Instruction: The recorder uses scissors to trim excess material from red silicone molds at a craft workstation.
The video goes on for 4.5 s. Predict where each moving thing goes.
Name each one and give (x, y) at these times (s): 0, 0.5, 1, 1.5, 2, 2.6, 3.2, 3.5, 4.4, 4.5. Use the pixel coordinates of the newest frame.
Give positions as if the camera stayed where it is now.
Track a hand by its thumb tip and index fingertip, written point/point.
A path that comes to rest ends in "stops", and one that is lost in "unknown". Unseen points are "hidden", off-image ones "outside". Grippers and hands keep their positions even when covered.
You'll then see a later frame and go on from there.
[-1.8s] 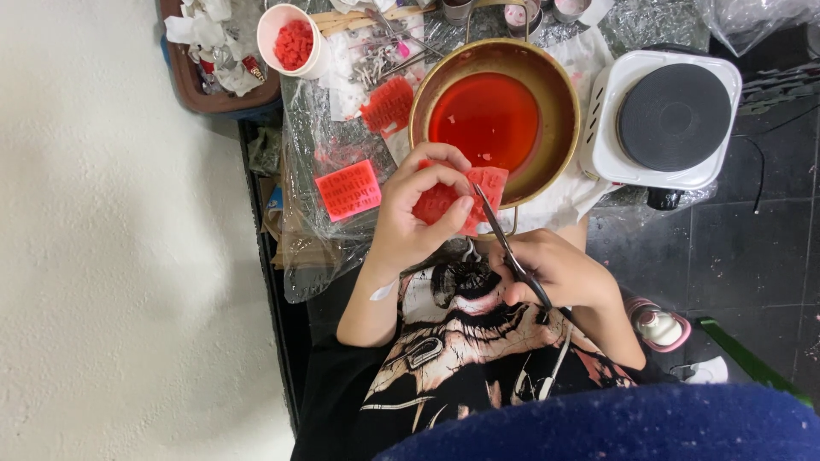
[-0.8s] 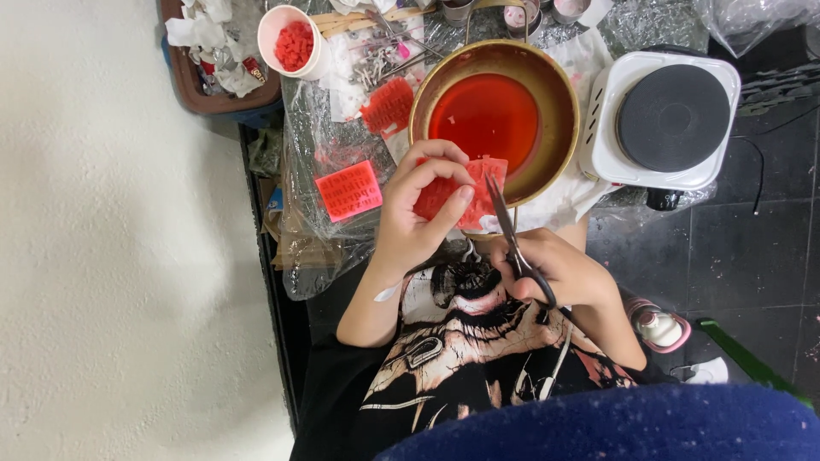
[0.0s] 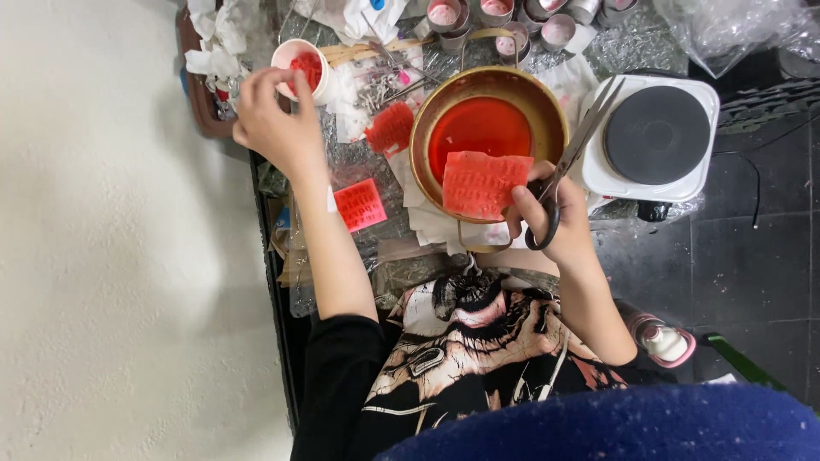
black-handled scissors: (559, 175) (558, 170) (543, 151) (542, 144) (492, 220) (487, 235) (492, 237) (496, 241) (509, 251) (509, 251)
red letter-embossed sheet: (486, 184) (481, 184) (474, 163) (467, 166) (437, 138) (438, 158) (440, 159) (440, 152) (460, 158) (461, 156)
left hand: (305, 73)/(300, 79) (481, 209)/(473, 156) (478, 189)/(456, 145) (469, 180)/(444, 156) (436, 168)/(426, 133) (464, 181)/(455, 158) (461, 185)/(453, 159) (455, 182)/(443, 153) (453, 185)/(452, 162) (453, 184)/(452, 160)
right hand: (518, 191)/(523, 184) (516, 185)/(520, 182) (513, 162)/(510, 165) (505, 154)/(508, 153) (476, 246)/(479, 245) (465, 265)/(480, 258) (478, 272)/(491, 260) (489, 277)/(496, 267) (499, 291)/(509, 270) (501, 291)/(513, 269)

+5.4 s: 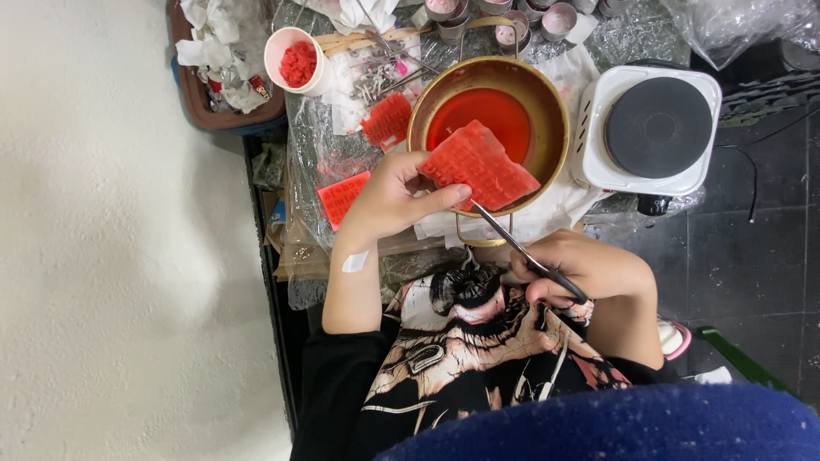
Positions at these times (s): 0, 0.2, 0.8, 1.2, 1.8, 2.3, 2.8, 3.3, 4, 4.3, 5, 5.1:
black-handled scissors: (528, 257) (528, 255) (532, 263) (530, 261) (522, 255) (512, 252) (521, 242) (520, 241) (570, 182) (553, 180) (586, 157) (581, 156)
red letter-embossed sheet: (478, 166) (475, 159) (477, 165) (476, 164) (470, 152) (452, 148) (450, 162) (455, 161) (466, 186) (466, 187) (366, 128) (361, 125)
left hand: (461, 195)/(465, 176) (460, 191)/(463, 176) (464, 194)/(464, 184) (465, 193)/(463, 180) (460, 183)/(460, 173) (461, 181)/(458, 159) (470, 190)/(467, 159) (477, 192)/(473, 161) (488, 204)/(485, 181) (488, 208)/(489, 185) (388, 136)/(371, 129) (375, 133)/(351, 124)
right hand: (531, 297)/(545, 282) (531, 297)/(542, 281) (528, 303)/(540, 276) (526, 301)/(538, 278) (515, 297)/(537, 275) (490, 287)/(512, 258) (499, 279)/(522, 251) (496, 277)/(521, 251) (512, 207)/(512, 189) (501, 207)/(507, 198) (527, 170)/(532, 172) (526, 169)/(525, 168)

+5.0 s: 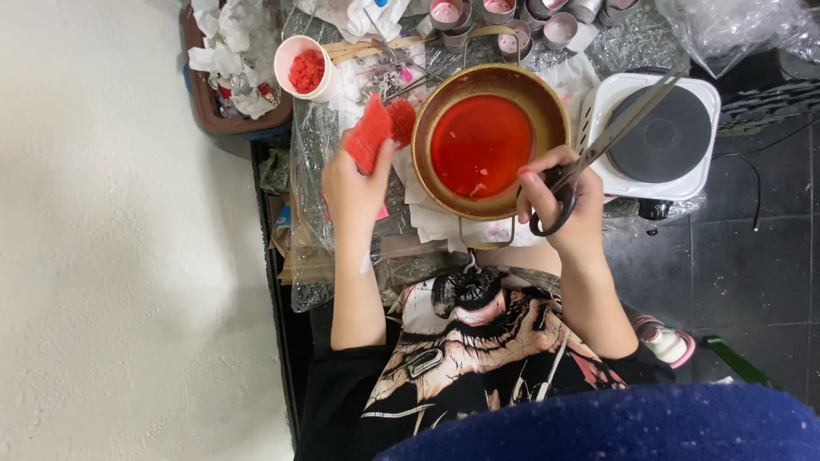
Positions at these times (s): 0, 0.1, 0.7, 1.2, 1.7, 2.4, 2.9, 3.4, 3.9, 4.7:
black-handled scissors: (583, 161) (577, 160) (546, 156) (537, 161) (490, 236) (495, 231) (492, 232) (492, 237) (496, 237) (525, 201)
red letter-embossed sheet: (369, 133) (365, 130) (373, 162) stops
small red cut-out piece: (524, 172) (521, 169) (495, 172) (483, 187) (477, 183) (476, 185) (472, 181) (470, 180) (468, 181) hidden
left hand: (391, 142)/(374, 135) (378, 139)/(355, 130) (430, 168)/(432, 141) (480, 191)/(478, 177) (478, 193)/(471, 175) (481, 193)/(479, 177) (469, 182)/(470, 169) (465, 190)/(462, 178) (464, 187)/(460, 173) (305, 90)/(298, 71)
right hand: (526, 174)/(531, 176) (525, 173)/(523, 172) (501, 175)/(501, 176) (506, 179)/(493, 181) (486, 276)/(482, 260) (481, 268)/(488, 255) (479, 272)/(485, 256) (478, 276)/(488, 259) (487, 275)/(494, 263) (519, 215)/(506, 228)

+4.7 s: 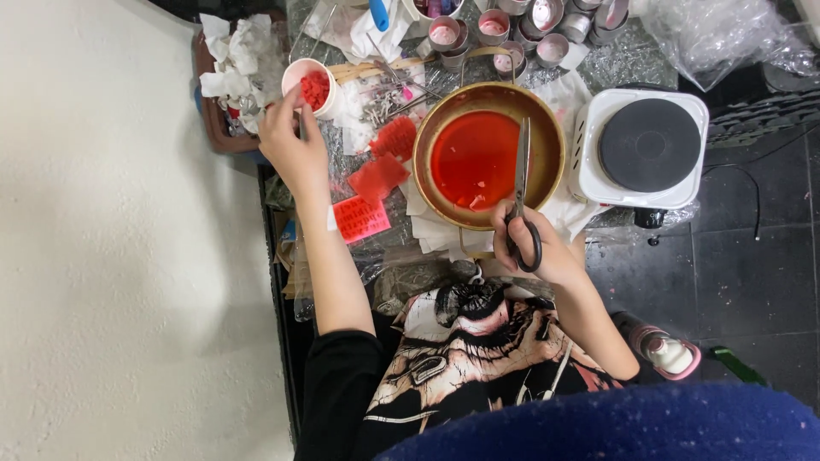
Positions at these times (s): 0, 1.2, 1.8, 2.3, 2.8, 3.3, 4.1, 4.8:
black-handled scissors: (520, 207) (499, 238) (499, 237) (506, 251) (510, 261) (529, 269) (523, 273) (538, 193)
red letter-embossed sheet: (377, 177) (455, 168) (458, 172) (448, 176) (448, 181) (465, 187) (462, 201) (465, 168)
left hand: (309, 106)/(302, 88) (461, 183)/(444, 137) (462, 184)/(445, 137) (457, 184)/(449, 136) (455, 185)/(460, 145) (475, 208)/(483, 140) (478, 221)/(492, 177) (480, 177)/(470, 133)
right hand: (514, 221)/(503, 234) (496, 271)/(492, 266) (491, 272)/(497, 268) (515, 287)/(511, 283) (521, 298)/(525, 291) (537, 311)/(547, 292) (525, 312)/(533, 293) (488, 217)/(491, 197)

